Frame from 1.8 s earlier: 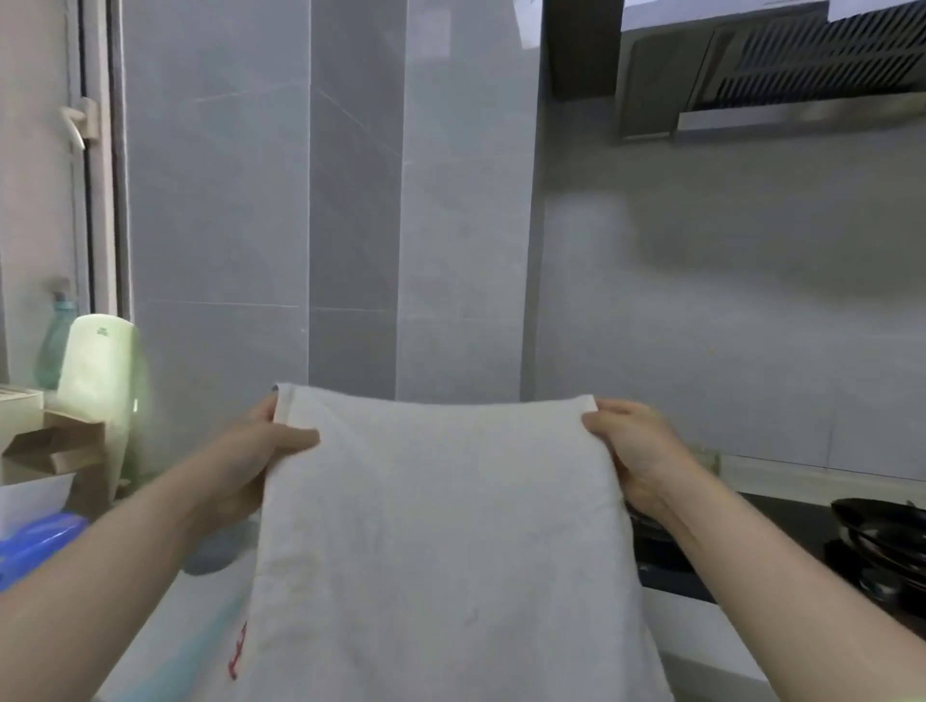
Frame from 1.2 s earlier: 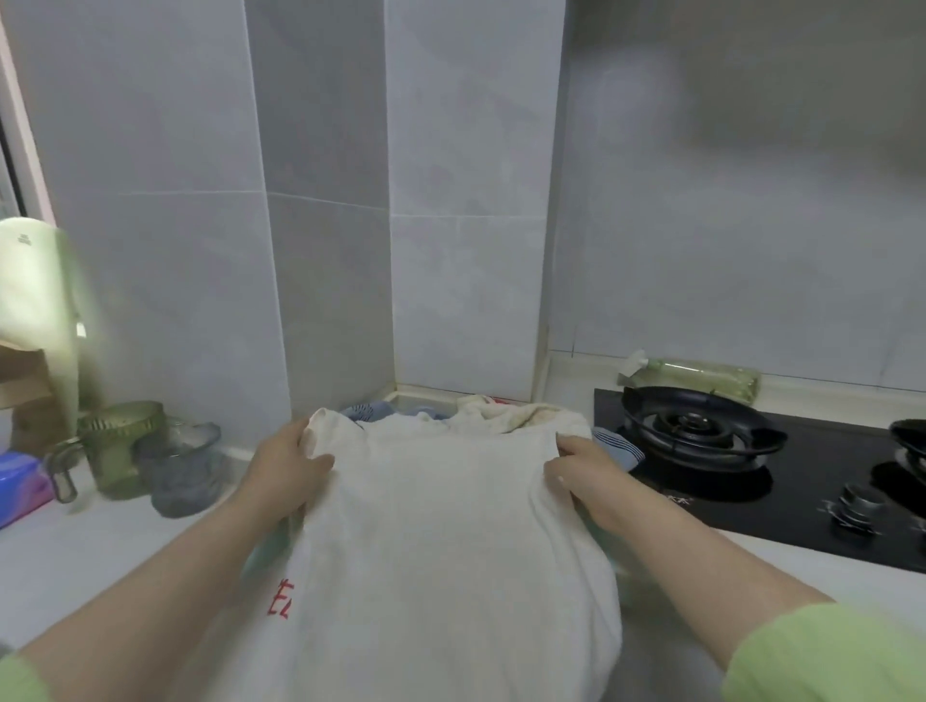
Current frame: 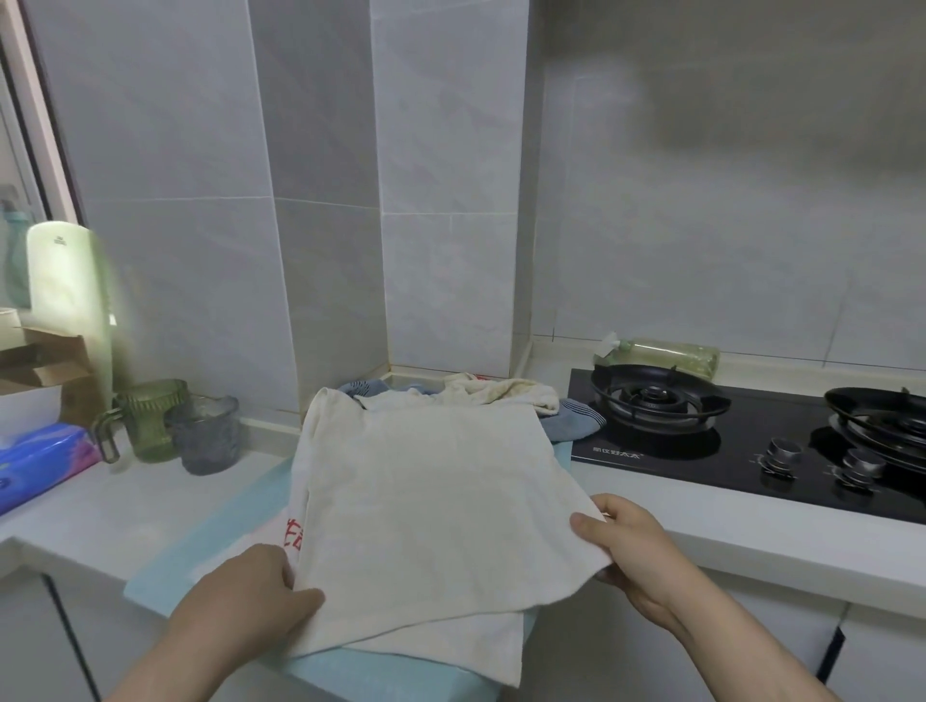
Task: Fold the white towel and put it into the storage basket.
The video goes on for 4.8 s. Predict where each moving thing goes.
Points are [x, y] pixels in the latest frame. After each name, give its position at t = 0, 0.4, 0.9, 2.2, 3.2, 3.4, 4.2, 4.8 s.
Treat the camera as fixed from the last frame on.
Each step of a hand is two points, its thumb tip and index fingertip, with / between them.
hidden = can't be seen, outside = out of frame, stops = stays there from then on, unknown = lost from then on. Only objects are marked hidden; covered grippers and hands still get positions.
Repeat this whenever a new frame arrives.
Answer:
white towel with red printed stripe: [434, 521] [433, 514] [403, 531] [401, 533] [404, 531] [406, 524] [402, 579] [413, 542]
left hand: [322, 584]/[287, 592] [291, 513]/[279, 533] [210, 539]/[214, 559] [224, 560]/[219, 565] [217, 575]/[196, 587] [201, 567]/[202, 579] [220, 562]/[195, 594] [306, 456]/[303, 447]
right hand: [570, 521]/[571, 520] [576, 508]/[579, 509] [520, 632]/[527, 640] [518, 623]/[516, 638] [502, 606]/[490, 642] [517, 592]/[501, 614] [566, 609]/[591, 619] [520, 444]/[520, 444]

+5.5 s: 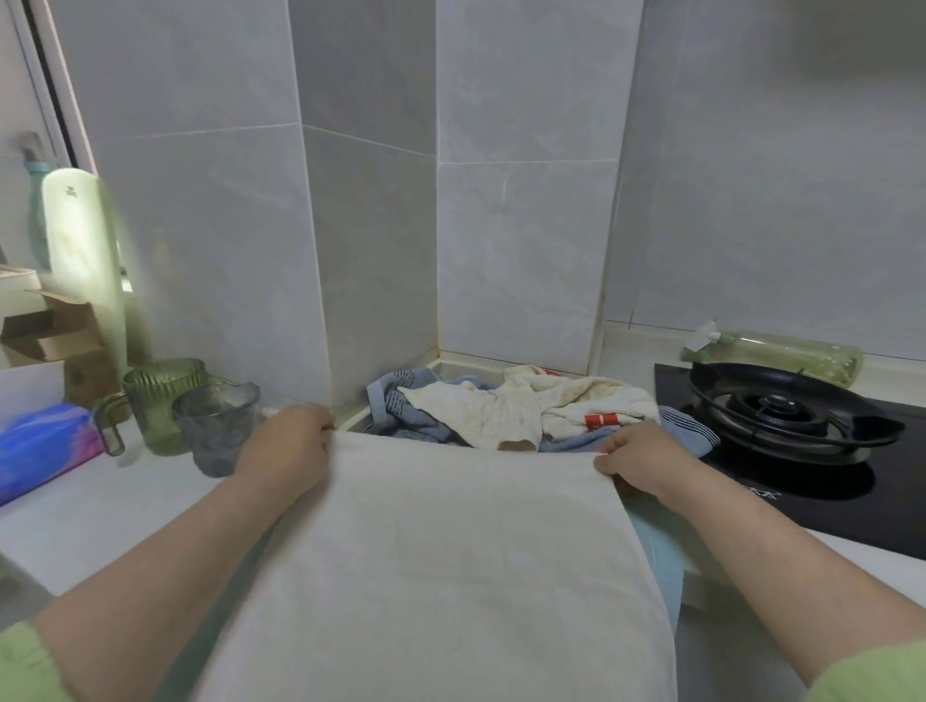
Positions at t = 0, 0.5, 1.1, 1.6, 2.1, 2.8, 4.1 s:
white towel with red printed stripe: [456, 579] [452, 540] [444, 540] [450, 575] [450, 594] [468, 582] [450, 590]
left hand: [307, 438]/[329, 437] [298, 392]/[308, 384] [268, 396]/[264, 401] [223, 576]/[224, 552] [194, 669]/[210, 630] [420, 585]/[400, 500] [337, 481]/[365, 520]
right hand: [601, 460]/[594, 462] [608, 390]/[602, 388] [611, 386]/[608, 390] [653, 544]/[658, 526] [684, 654]/[672, 614] [621, 545]/[625, 557] [469, 477]/[477, 465]

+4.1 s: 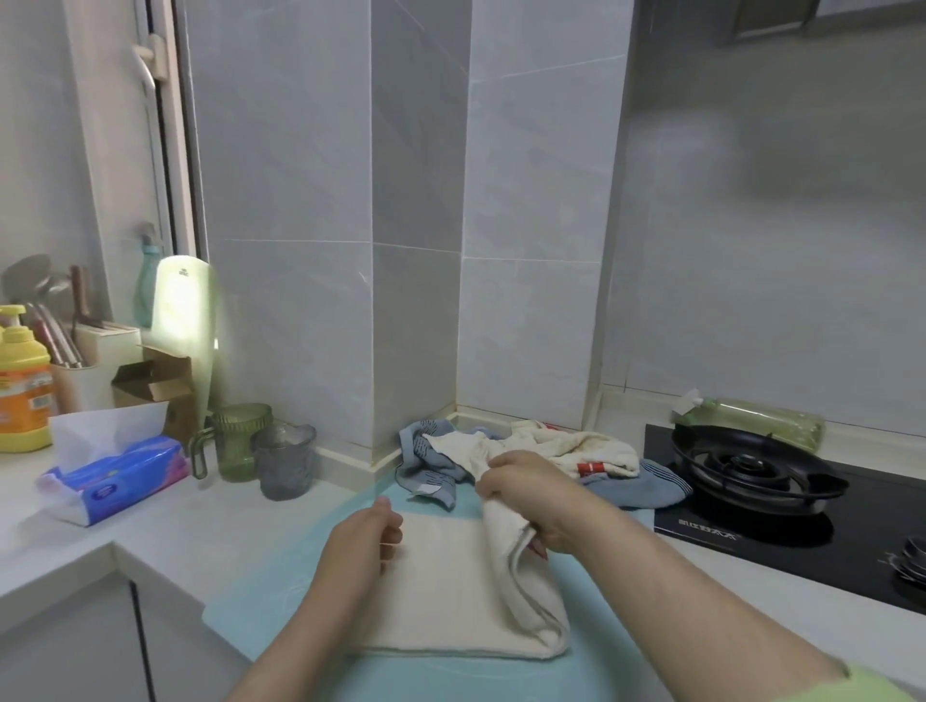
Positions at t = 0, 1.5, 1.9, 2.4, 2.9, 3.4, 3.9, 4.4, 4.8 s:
white towel with red printed stripe: [466, 582] [450, 575] [443, 574] [448, 576] [439, 581] [447, 589] [447, 583] [461, 525] [459, 526]
left hand: [386, 497]/[403, 529] [401, 551]/[391, 549] [383, 570]/[353, 571] [407, 517]/[379, 535] [391, 509]/[382, 505] [444, 549]/[432, 509] [430, 535]/[421, 500] [419, 483]/[397, 430] [421, 497]/[431, 466]
right hand: [482, 496]/[488, 487] [513, 602]/[506, 568] [498, 630]/[485, 607] [509, 563]/[496, 568] [480, 560]/[468, 530] [477, 543]/[484, 516] [487, 542]/[503, 561] [482, 465]/[462, 436] [502, 449]/[516, 383]

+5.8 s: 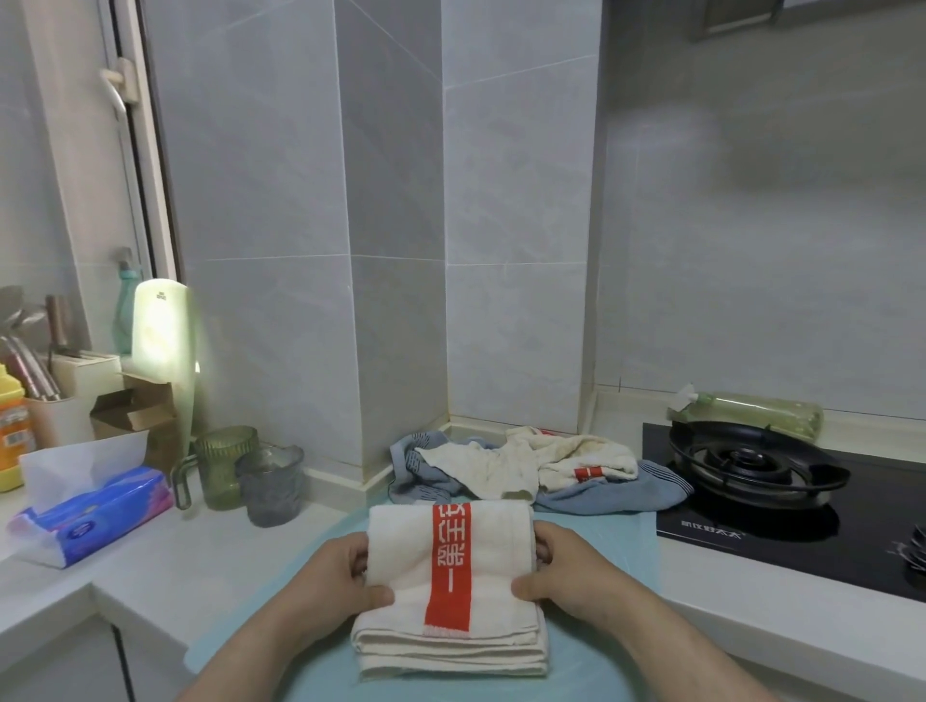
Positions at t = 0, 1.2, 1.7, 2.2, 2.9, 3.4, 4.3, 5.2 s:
white towel with red printed stripe: [451, 586] [451, 621] [453, 629] [452, 628] [453, 633] [456, 641] [450, 615] [449, 521]
left hand: [391, 606]/[402, 557] [360, 618]/[397, 549] [392, 656]/[414, 595] [425, 606]/[434, 565] [438, 624]/[428, 549] [428, 648]/[394, 586] [377, 563]/[382, 570] [399, 534]/[391, 510]
right hand: [517, 599]/[498, 544] [530, 624]/[495, 598] [517, 655]/[497, 604] [475, 553]/[484, 566] [476, 570]/[490, 550] [498, 638]/[522, 586] [521, 556]/[508, 580] [508, 518]/[513, 516]

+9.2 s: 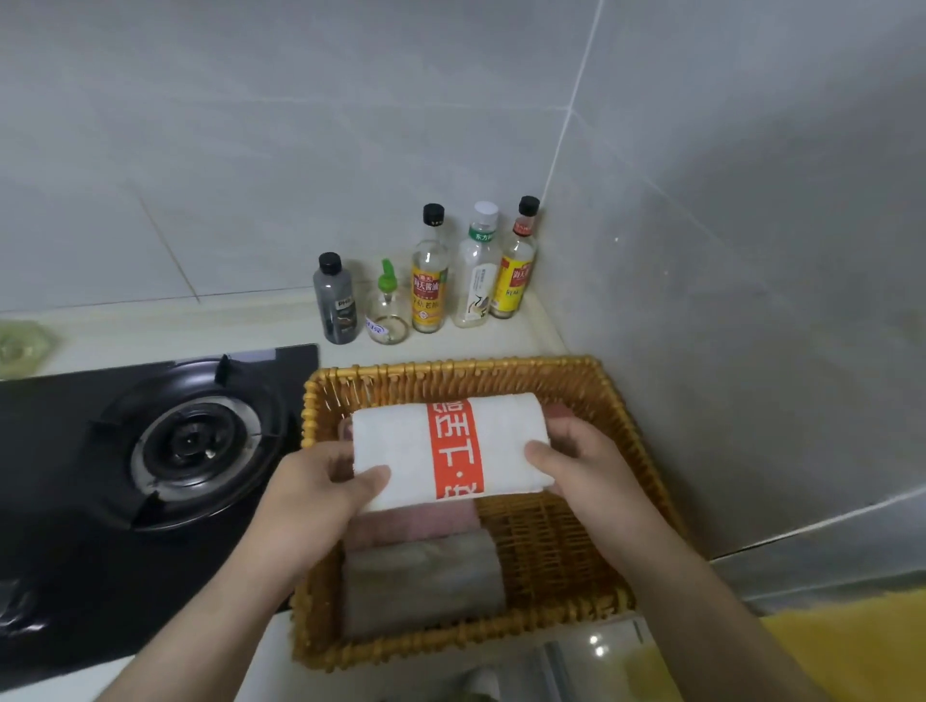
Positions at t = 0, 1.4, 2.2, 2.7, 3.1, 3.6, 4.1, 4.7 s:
white towel with red printed stripe: [451, 450] [530, 492] stops
left hand: [383, 465]/[384, 452] [490, 497]/[478, 498] [517, 495]/[487, 444] [516, 501]/[482, 440] [517, 512]/[478, 442] [515, 512]/[486, 438] [411, 453]/[419, 429] outside
right hand: [526, 439]/[524, 425] [573, 504]/[584, 440] [534, 459]/[543, 416] [529, 441]/[540, 403] [516, 451]/[523, 408] [517, 445]/[520, 407] [496, 415]/[482, 393] [148, 581]/[128, 491]

